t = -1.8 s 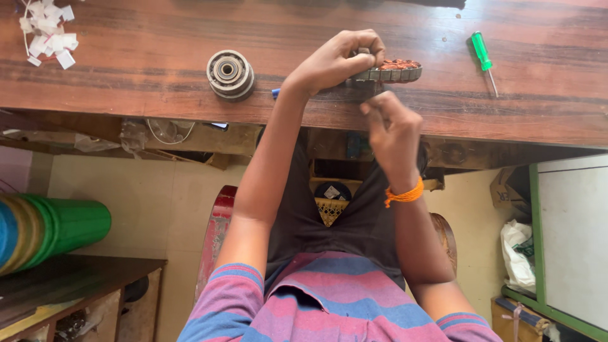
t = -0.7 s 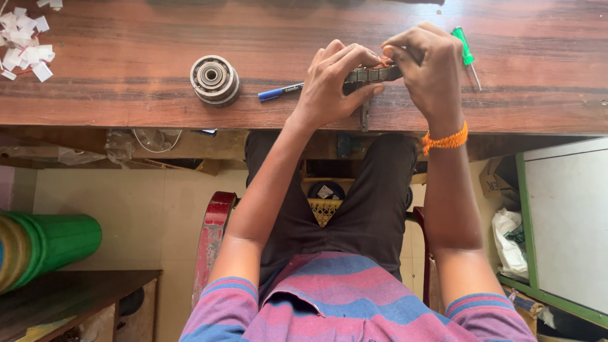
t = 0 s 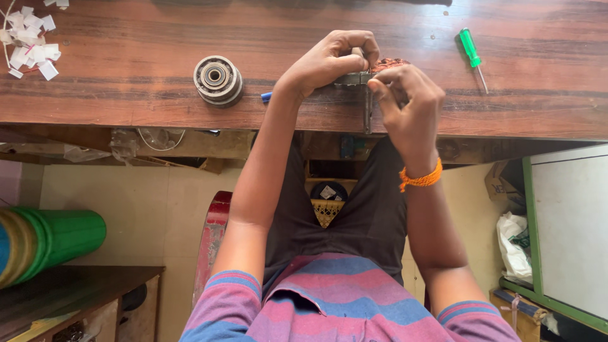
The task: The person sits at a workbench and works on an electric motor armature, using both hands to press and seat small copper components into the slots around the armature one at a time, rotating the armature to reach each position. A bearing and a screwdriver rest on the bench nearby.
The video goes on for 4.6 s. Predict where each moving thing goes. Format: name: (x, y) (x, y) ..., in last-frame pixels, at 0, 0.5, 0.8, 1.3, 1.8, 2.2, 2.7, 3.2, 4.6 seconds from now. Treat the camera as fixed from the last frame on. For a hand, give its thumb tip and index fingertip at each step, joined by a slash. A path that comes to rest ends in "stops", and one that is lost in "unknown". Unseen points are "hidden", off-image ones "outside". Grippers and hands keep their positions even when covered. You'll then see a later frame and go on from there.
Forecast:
left hand: (366, 68)/(372, 65) (387, 90)/(386, 60) (388, 89)/(383, 66) (397, 67)/(380, 63) (368, 69)/(372, 68) (366, 65)/(376, 62) (390, 93)/(394, 61) (388, 86)/(383, 68) (363, 73)/(374, 66)
right hand: (373, 81)/(382, 81) (387, 97)/(392, 102) (403, 78)/(409, 77) (394, 46)/(400, 43) (386, 67)/(397, 73) (377, 92)/(384, 100) (395, 89)/(393, 92) (394, 62)/(401, 64) (374, 93)/(381, 99)

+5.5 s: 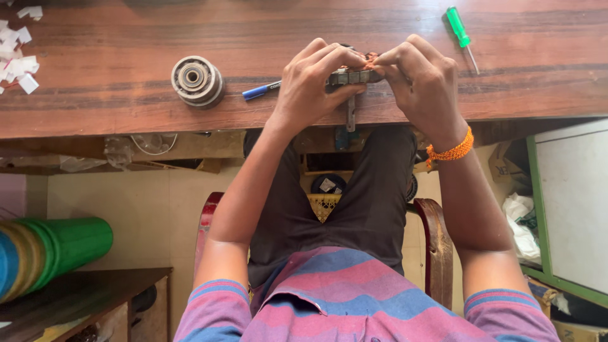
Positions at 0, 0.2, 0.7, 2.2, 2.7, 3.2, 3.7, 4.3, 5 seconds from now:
copper-wound motor armature with shaft: (353, 73) (354, 71) (358, 69) (351, 49) (358, 50) stops
left hand: (364, 87)/(359, 65) (367, 83)/(360, 62) (372, 49)/(368, 36) (358, 69)/(363, 31) (372, 69)/(366, 42) (368, 73)/(360, 45) (369, 65)/(357, 45) (345, 47)/(350, 45) (371, 72)/(363, 45)
right hand: (378, 62)/(384, 62) (384, 56)/(382, 55) (371, 33)/(384, 30) (372, 65)/(372, 68) (403, 63)/(404, 62) (386, 42)/(385, 36) (377, 28)/(378, 20) (355, 63)/(365, 60) (393, 69)/(396, 67)

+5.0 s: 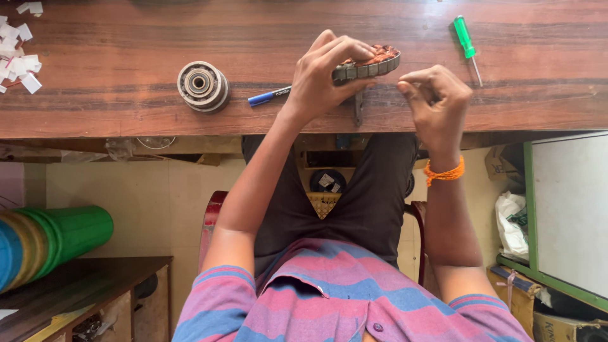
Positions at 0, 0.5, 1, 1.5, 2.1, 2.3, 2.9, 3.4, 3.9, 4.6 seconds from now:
left hand: (376, 83)/(370, 57) (378, 85)/(372, 60) (378, 89)/(373, 62) (379, 56)/(376, 47) (357, 65)/(365, 58) (361, 66)/(365, 56) (355, 69)/(361, 60) (381, 83)/(369, 58) (369, 89)/(370, 58) (371, 84)/(363, 57)
right hand: (399, 81)/(402, 80) (388, 59)/(389, 53) (391, 58)/(391, 54) (379, 35)/(392, 37) (382, 93)/(390, 93) (364, 107)/(369, 107) (373, 102)/(377, 103) (405, 89)/(408, 92) (406, 98)/(411, 100) (378, 10)/(383, 16)

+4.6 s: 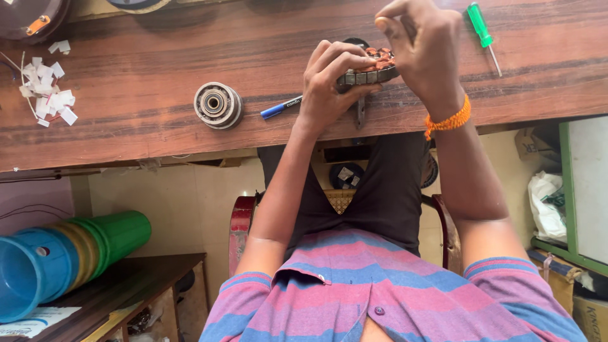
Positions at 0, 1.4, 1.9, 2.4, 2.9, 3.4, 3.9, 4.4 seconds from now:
left hand: (381, 88)/(370, 63) (379, 90)/(373, 59) (380, 88)/(372, 59) (382, 85)/(372, 59) (383, 85)/(373, 58) (376, 40)/(376, 34) (372, 60)/(373, 59) (365, 65)/(375, 54)
right hand: (383, 14)/(388, 18) (389, 35)/(393, 38) (399, 73)/(410, 73) (385, 24)/(391, 26) (377, 15)/(379, 13) (383, 13)/(392, 13) (370, 86)/(381, 88) (381, 95)/(389, 104)

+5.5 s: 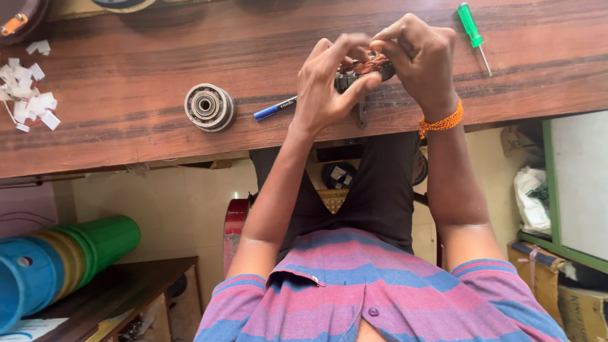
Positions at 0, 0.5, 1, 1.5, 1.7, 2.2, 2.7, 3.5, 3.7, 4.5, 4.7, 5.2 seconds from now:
left hand: (385, 77)/(372, 42) (363, 67)/(362, 62) (360, 68)/(366, 56) (381, 86)/(375, 62) (378, 84)/(373, 63) (380, 61)/(364, 27) (364, 67)/(364, 59) (358, 72)/(363, 61) (359, 72)/(361, 61) (387, 86)/(376, 61) stops
right hand: (377, 39)/(384, 43) (375, 63)/(389, 71) (372, 87)/(379, 95) (390, 83)/(395, 82) (391, 78)/(395, 75) (376, 39)/(390, 34) (367, 90)/(375, 94) (359, 98)/(368, 100) (355, 101)/(365, 101) (393, 83)/(397, 89) (403, 78)/(409, 78) (380, 47)/(384, 47)

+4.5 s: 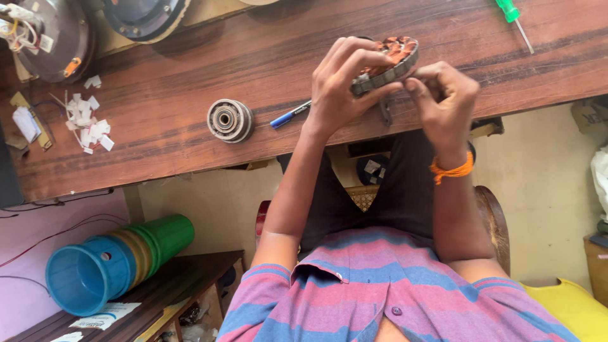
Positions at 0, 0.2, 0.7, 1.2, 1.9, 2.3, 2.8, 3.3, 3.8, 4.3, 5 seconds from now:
copper-wound motor armature with shaft: (380, 66) (379, 68) (374, 72) (378, 67) (376, 65) (375, 67) (365, 74) (373, 64) stops
left hand: (400, 83)/(385, 59) (393, 82)/(381, 63) (397, 81)/(384, 61) (377, 59)/(380, 51) (386, 98)/(376, 51) (388, 87)/(379, 61) (386, 85)/(375, 63) (379, 48)/(379, 48) (360, 75)/(361, 66) (394, 88)/(386, 60) (396, 76)/(386, 61)
right hand: (411, 76)/(417, 82) (420, 70)/(427, 70) (390, 42)/(394, 41) (387, 41)/(402, 41) (397, 81)/(403, 87) (410, 77)/(419, 75) (386, 51)/(394, 50) (382, 23)/(401, 24) (364, 93)/(374, 100) (394, 78)/(400, 88) (393, 49)/(401, 46)

